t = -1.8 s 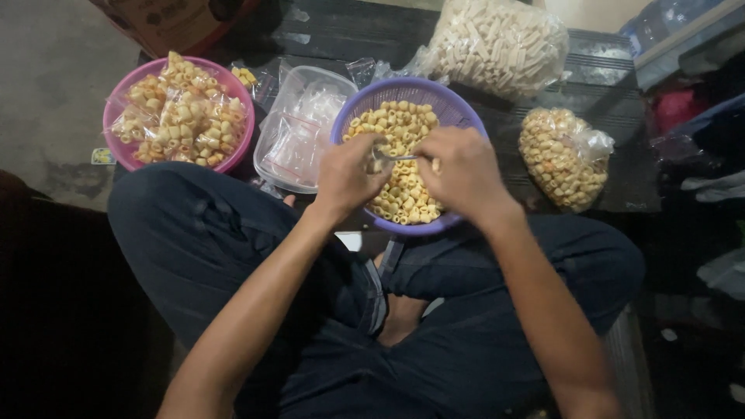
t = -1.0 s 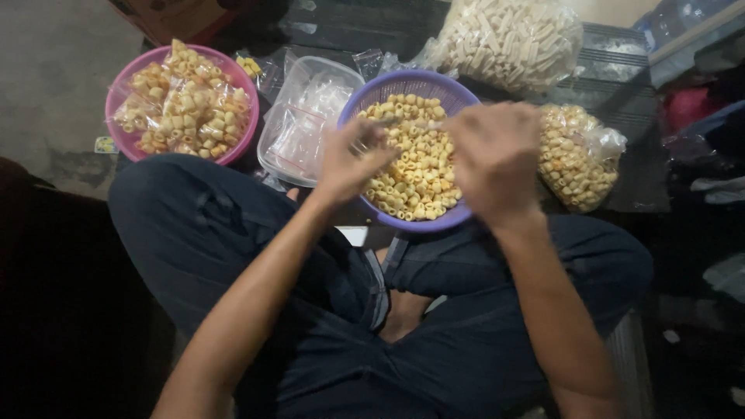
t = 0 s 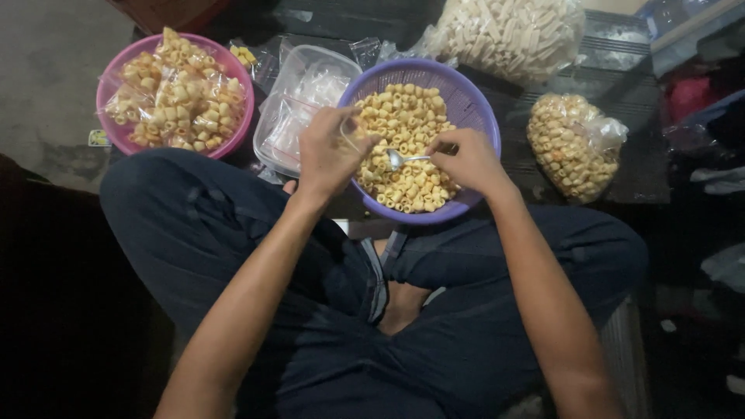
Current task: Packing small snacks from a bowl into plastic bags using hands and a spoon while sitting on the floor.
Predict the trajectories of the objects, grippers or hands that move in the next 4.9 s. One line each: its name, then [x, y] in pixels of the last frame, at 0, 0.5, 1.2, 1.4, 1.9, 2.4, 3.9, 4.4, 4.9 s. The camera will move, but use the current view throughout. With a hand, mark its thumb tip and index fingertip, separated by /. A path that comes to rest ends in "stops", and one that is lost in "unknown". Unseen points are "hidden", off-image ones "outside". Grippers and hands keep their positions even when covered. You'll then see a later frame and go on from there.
metal spoon: [418, 158] [443, 139] [430, 131] [428, 139] [410, 157] [419, 150] [455, 143] [408, 156] [418, 158]
small clear plastic bag: [353, 134] [367, 150] [386, 150] [386, 148] [383, 158] [383, 157] [364, 148] [385, 159] [386, 162]
left hand: [378, 139]/[358, 108] [379, 147]/[371, 130] [401, 150]/[390, 122] [406, 152]/[399, 130] [403, 161]/[398, 126] [407, 159]/[394, 139] [387, 158]/[372, 120] [403, 163]/[389, 125] [402, 164]/[387, 142]
right hand: [433, 158]/[431, 152] [464, 138]/[461, 129] [459, 139]/[450, 130] [460, 146]/[450, 138] [442, 164]/[426, 150] [445, 152]/[437, 143] [476, 140]/[478, 135] [429, 160]/[421, 151] [444, 165]/[435, 156]

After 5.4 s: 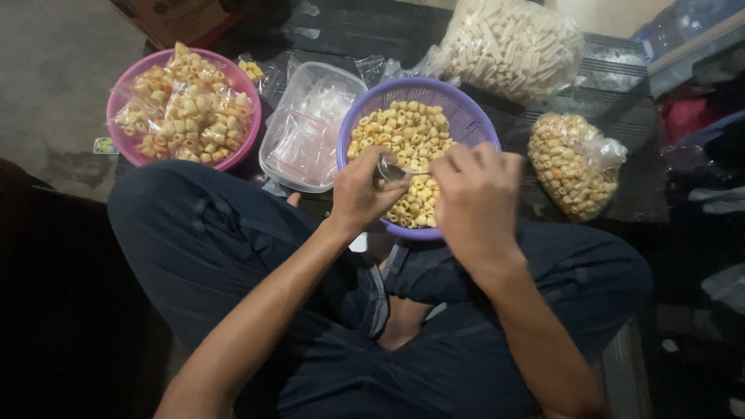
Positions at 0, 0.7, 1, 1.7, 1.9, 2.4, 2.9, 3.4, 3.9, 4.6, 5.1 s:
metal spoon: [419, 172] [443, 166] [420, 176] [425, 174] [441, 166] [425, 160] [420, 164] [416, 162] [405, 176] [439, 154] [436, 157]
small clear plastic bag: [389, 173] [342, 143] [338, 140] [350, 153] [366, 161] [382, 164] [385, 172] [385, 175] [385, 173] [334, 144] [339, 141]
left hand: [410, 178]/[393, 158] [374, 140]/[358, 130] [368, 137]/[341, 117] [375, 151]/[352, 128] [383, 165]/[371, 137] [404, 170]/[385, 138] [403, 173]/[388, 152] [403, 173]/[387, 155] [406, 178]/[386, 139] [371, 137]/[326, 100] [372, 134]/[341, 113]
right hand: [442, 180]/[433, 168] [457, 163]/[460, 160] [435, 174]/[435, 173] [440, 173]/[443, 168] [462, 164]/[462, 158] [441, 169]/[438, 158] [448, 173]/[438, 163] [435, 174]/[432, 167] [432, 178]/[423, 168] [461, 162]/[464, 158] [454, 165]/[459, 161]

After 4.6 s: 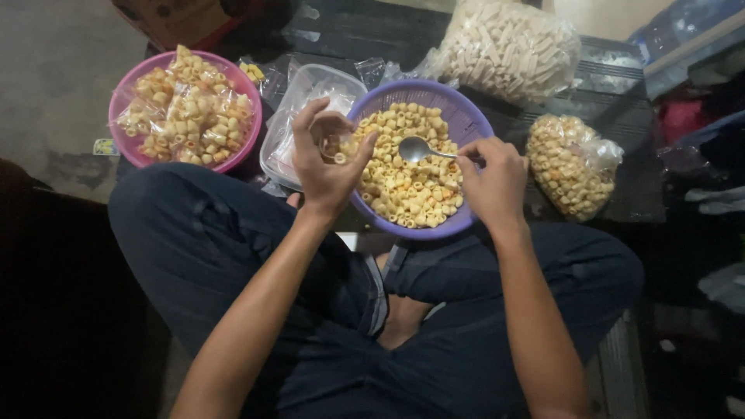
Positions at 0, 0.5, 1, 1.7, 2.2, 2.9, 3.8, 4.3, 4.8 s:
metal spoon: [440, 154] [436, 157] [435, 163] [442, 171] [431, 175] [434, 159] [435, 172] [433, 179] [453, 169]
small clear plastic bag: [336, 143] [341, 141] [341, 134] [348, 146] [354, 157] [386, 167] [340, 146] [341, 150] [371, 169]
left hand: [373, 137]/[329, 100] [373, 135]/[343, 114] [373, 130]/[342, 115] [380, 137]/[356, 129] [377, 149]/[361, 132] [399, 173]/[387, 149] [370, 138]/[347, 125] [371, 143]/[349, 128] [387, 167]/[374, 147]
right hand: [461, 162]/[464, 158] [454, 165]/[459, 161] [452, 168]/[459, 163] [455, 171]/[455, 169] [444, 173]/[445, 169] [458, 161]/[461, 153] [450, 167]/[451, 165] [444, 176]/[445, 175] [476, 168]/[477, 163]

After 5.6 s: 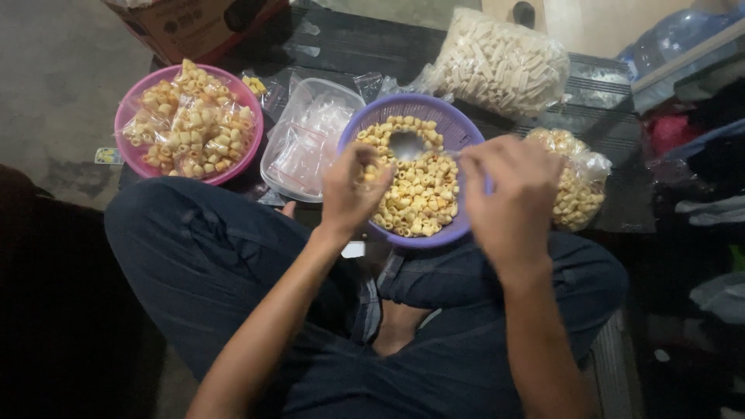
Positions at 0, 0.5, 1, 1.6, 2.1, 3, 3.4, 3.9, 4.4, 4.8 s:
metal spoon: [442, 151] [440, 173] [422, 181] [438, 167] [425, 163] [417, 167] [417, 165] [435, 171] [429, 176] [427, 178]
small clear plastic bag: [370, 172] [342, 157] [340, 162] [362, 175] [374, 174] [374, 176] [374, 177] [342, 166] [341, 159] [198, 89]
left hand: [392, 170]/[373, 150] [369, 155]/[333, 131] [367, 156]/[344, 149] [379, 176]/[363, 152] [391, 180]/[372, 152] [395, 178]/[377, 156] [391, 177]/[375, 156] [373, 158]/[350, 147] [366, 151]/[342, 137] [210, 85]/[184, 66]
right hand: [464, 165]/[464, 160] [453, 176]/[455, 176] [436, 182]/[436, 178] [458, 171]/[460, 164] [446, 175]/[441, 163] [439, 182]/[430, 171] [433, 180]/[428, 171] [448, 169]/[451, 167] [444, 179]/[446, 176] [442, 180]/[444, 177]

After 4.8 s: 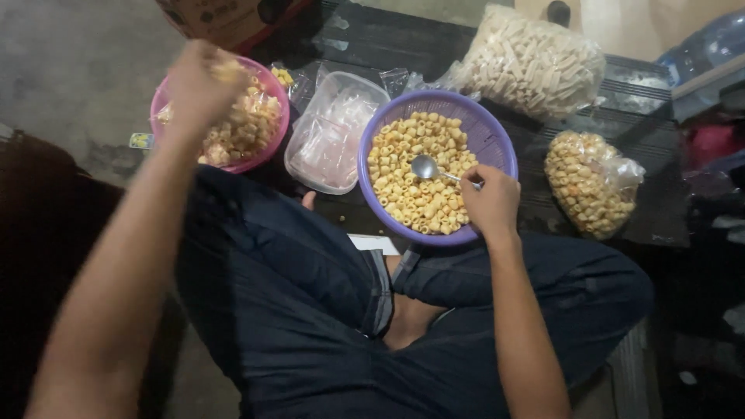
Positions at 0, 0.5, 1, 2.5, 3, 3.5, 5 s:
small clear plastic bag: [229, 77] [187, 127] [192, 132] [184, 122] stops
left hand: [240, 73]/[217, 54] [184, 99]/[146, 113] [178, 123]/[180, 113] [328, 129]/[333, 119] [322, 124]/[330, 118] [320, 132]/[327, 123] [427, 168]/[429, 165]
right hand: [464, 179]/[466, 176] [464, 180]/[467, 175] [462, 180]/[464, 178] [453, 187]/[455, 182] [450, 184]/[453, 180] [448, 184]/[453, 181] [459, 173]/[455, 171]

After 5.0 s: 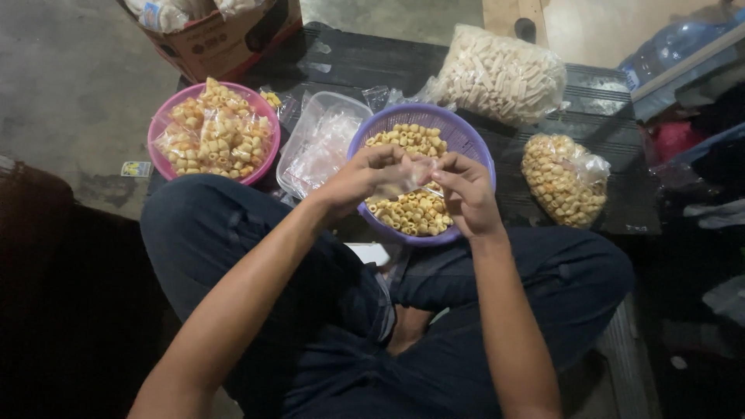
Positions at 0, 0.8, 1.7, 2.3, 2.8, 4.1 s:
metal spoon: hidden [470, 204] [470, 204] [470, 204] [470, 204] [424, 183]
small clear plastic bag: [410, 173] [407, 159] [403, 192] [399, 191] [400, 176] [370, 165]
left hand: [410, 171]/[412, 169] [394, 160]/[391, 146] [412, 207]/[408, 171] [410, 199]/[405, 169] [410, 184]/[398, 170] [385, 172]/[372, 150]
right hand: [440, 175]/[436, 173] [439, 160]/[439, 162] [409, 177]/[408, 181] [409, 172]/[406, 182] [423, 167]/[412, 168] [434, 188]/[432, 181]

